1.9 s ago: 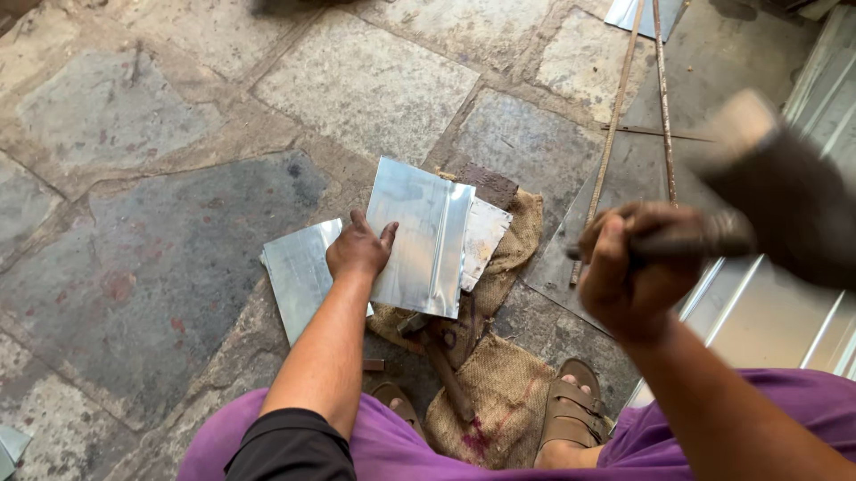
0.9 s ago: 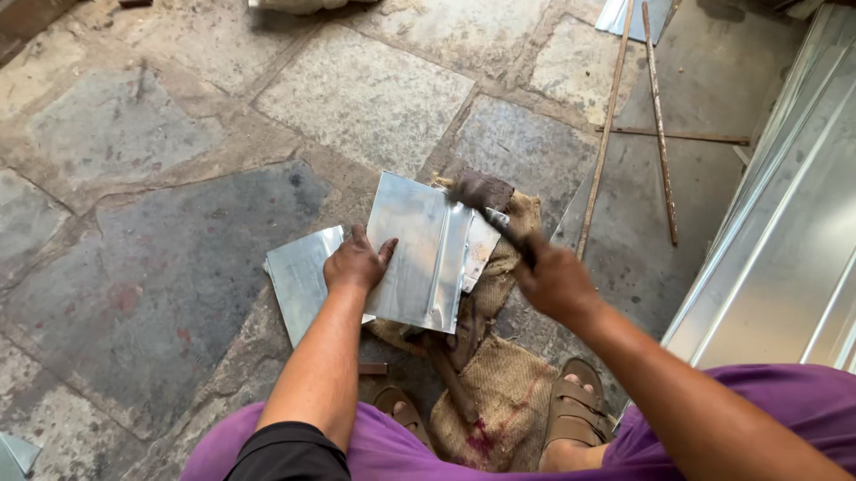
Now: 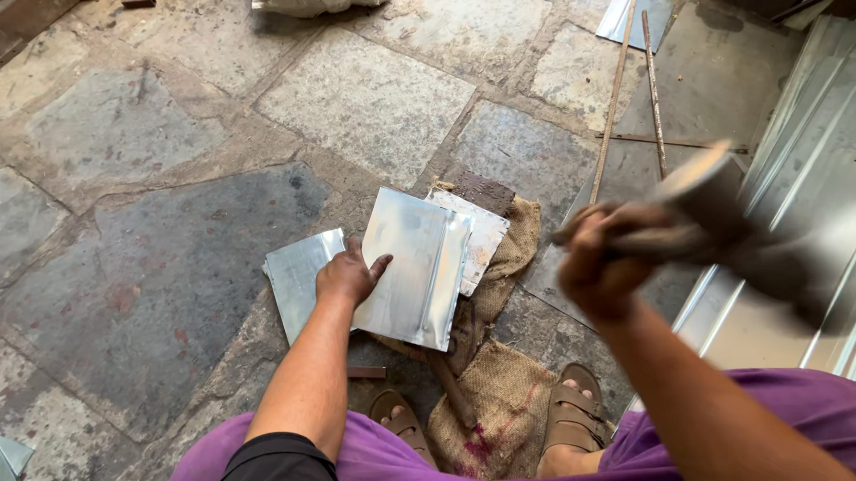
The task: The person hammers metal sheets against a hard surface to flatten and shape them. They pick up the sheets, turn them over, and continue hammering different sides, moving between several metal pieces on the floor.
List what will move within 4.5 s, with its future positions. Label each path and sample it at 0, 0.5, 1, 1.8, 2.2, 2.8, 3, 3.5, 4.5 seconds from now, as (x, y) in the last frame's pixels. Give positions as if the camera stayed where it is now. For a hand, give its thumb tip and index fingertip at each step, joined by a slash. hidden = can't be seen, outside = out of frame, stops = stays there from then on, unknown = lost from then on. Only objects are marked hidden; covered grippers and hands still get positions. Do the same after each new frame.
ball-peen hammer: (689, 244) (600, 152) (519, 195) (585, 131) (498, 240) (504, 239) (562, 143) (517, 198) (500, 234)
left hand: (391, 258)/(352, 242) (392, 263)/(357, 253) (392, 262)/(350, 238) (403, 284)/(371, 228) (405, 281)/(372, 223) (406, 281)/(374, 223) (407, 282)/(374, 224) (406, 281)/(373, 223) (410, 274)/(375, 218)
right hand: (582, 222)/(585, 224) (564, 210)/(567, 209) (533, 247)/(532, 243) (562, 190)/(568, 197) (520, 278)/(520, 260) (519, 270)/(518, 264) (547, 200)/(554, 202) (527, 242)/(528, 242) (521, 264)/(524, 261)

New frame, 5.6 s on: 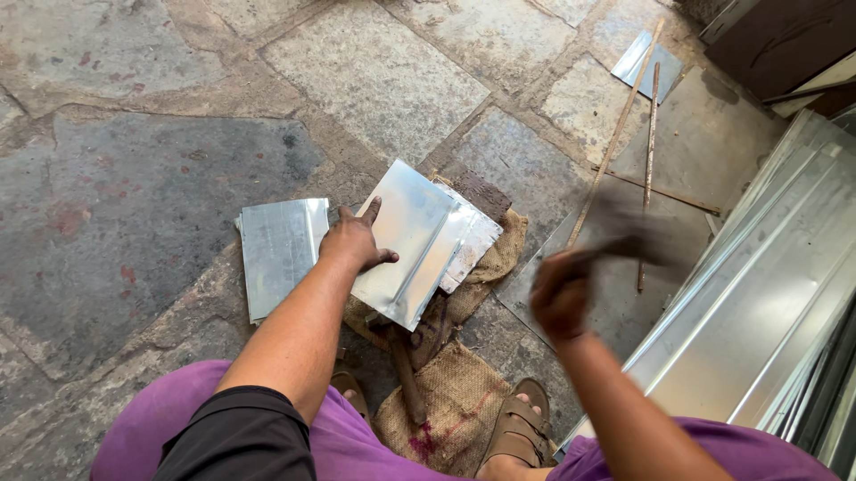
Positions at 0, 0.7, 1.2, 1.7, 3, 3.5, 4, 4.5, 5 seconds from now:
ball-peen hammer: (618, 249) (513, 242) (661, 235) (678, 159) (737, 177) (552, 206) (495, 251) (543, 248) (749, 259)
ridged shiny metal sheet: (407, 243) (410, 239) (410, 237) (414, 235) (412, 232) (413, 229) (414, 227) stops
right hand: (593, 253)/(558, 275) (510, 272)/(513, 269) (573, 248)/(576, 252) (600, 225)/(600, 232) (623, 231)/(616, 235) (546, 252)/(548, 257) (512, 285)/(522, 282) (523, 279)/(525, 287) (615, 254)/(617, 259)

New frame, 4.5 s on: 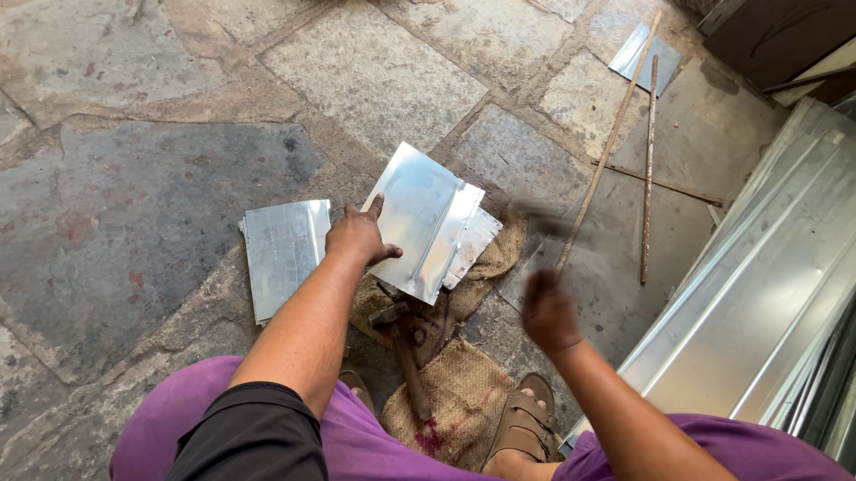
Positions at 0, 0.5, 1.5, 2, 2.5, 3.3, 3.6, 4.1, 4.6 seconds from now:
ball-peen hammer: (543, 240) (744, 242) (518, 229) (483, 266) (738, 262) (507, 258) (567, 181) (495, 252) (506, 259)
ridged shiny metal sheet: (419, 222) (418, 220) (417, 214) (417, 212) (423, 212) (421, 209) stops
right hand: (524, 272)/(526, 280) (613, 242)/(615, 247) (532, 271)/(535, 271) (506, 296)/(509, 290) (593, 261)/(593, 262) (517, 295)/(519, 286) (561, 248)/(572, 243) (514, 298)/(517, 295) (508, 296)/(510, 291)

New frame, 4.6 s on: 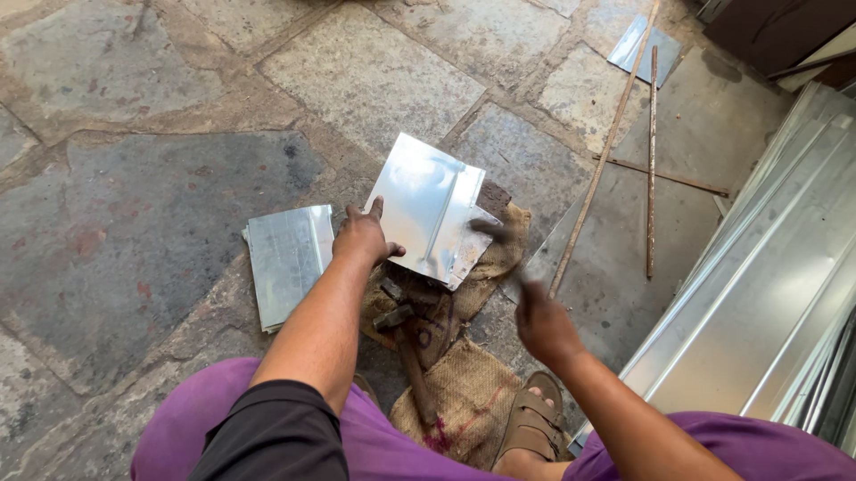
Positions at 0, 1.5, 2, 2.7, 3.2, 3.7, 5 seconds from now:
ball-peen hammer: (510, 257) (500, 243) (484, 272) (480, 276) (482, 280) (490, 268) (502, 256)
ridged shiny metal sheet: (420, 206) (418, 206) (416, 203) (414, 207) (415, 201) (416, 202) (421, 240)
left hand: (404, 256)/(376, 195) (407, 254)/(374, 196) (406, 253)/(373, 197) (406, 250)/(372, 196) (408, 249)/(372, 195) (410, 249)/(374, 194) (400, 296)/(359, 226)
right hand: (513, 293)/(514, 288) (530, 289)/(534, 280) (517, 314)/(516, 303) (515, 317)/(517, 302) (519, 317)/(521, 304) (527, 309)/(529, 297) (531, 295)/(537, 281)

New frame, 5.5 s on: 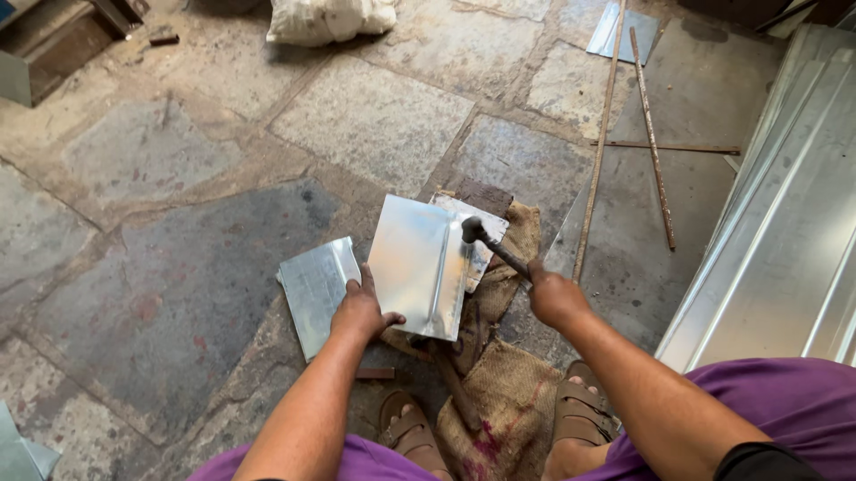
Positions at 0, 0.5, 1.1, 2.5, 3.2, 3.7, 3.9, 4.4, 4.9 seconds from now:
ball-peen hammer: (498, 249) (493, 230) (585, 211) (506, 235) (516, 253) (583, 230) (569, 234) (524, 239) (601, 191)
ridged shiny metal sheet: (419, 267) (415, 271) (428, 248) (401, 248) (393, 245) (418, 266) (421, 266) (419, 263) (426, 248)
left hand: (406, 323)/(361, 261) (399, 323)/(358, 268) (395, 250)/(381, 255) (390, 262)/(352, 269) (376, 254)/(353, 253) (368, 259)/(380, 252) (346, 252)/(338, 229) (391, 267)/(370, 283) (411, 243)/(369, 243)
right hand: (529, 275)/(532, 263) (516, 270)/(520, 256) (561, 226)/(562, 223) (501, 250)/(499, 248) (518, 253)/(520, 277) (578, 220)/(572, 241) (560, 228)/(558, 247) (515, 244)/(520, 258) (578, 237)/(564, 227)

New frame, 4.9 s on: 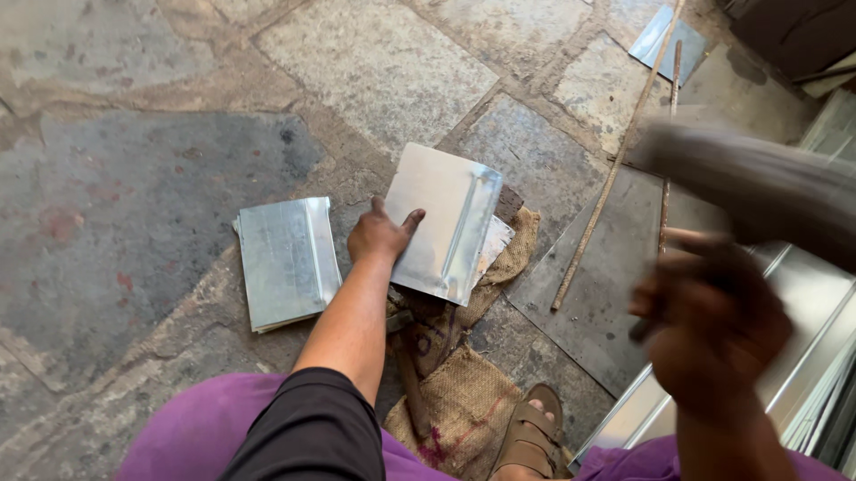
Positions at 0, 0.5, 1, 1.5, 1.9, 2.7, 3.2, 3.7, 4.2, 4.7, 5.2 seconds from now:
ball-peen hammer: (729, 234) (487, 253) (487, 272) (491, 271) (661, 254) (491, 256) (491, 255) (498, 246) (503, 235) (510, 227) (514, 208)
ridged shiny metal sheet: (439, 222) (451, 223) (451, 229) (450, 229) (446, 239) (439, 246) (437, 251) (432, 257) (429, 259) (424, 263) (419, 261)
left hand: (426, 214)/(376, 201) (433, 215)/(389, 203) (436, 212)/(392, 198) (434, 217)/(391, 198) (430, 222)/(389, 209) (422, 233)/(371, 197) (420, 237)/(372, 203) (416, 241)/(369, 206) (413, 242)/(365, 206) (410, 244)/(365, 215) (409, 246)/(361, 214)
right hand: (687, 281)/(656, 259) (499, 286)/(502, 257) (496, 299)/(494, 286) (501, 286)/(501, 271) (610, 288)/(613, 258) (499, 281)/(498, 276) (500, 280)/(496, 271) (505, 271)/(502, 259) (507, 256)/(503, 244) (517, 253)/(516, 247) (520, 235)/(516, 221)

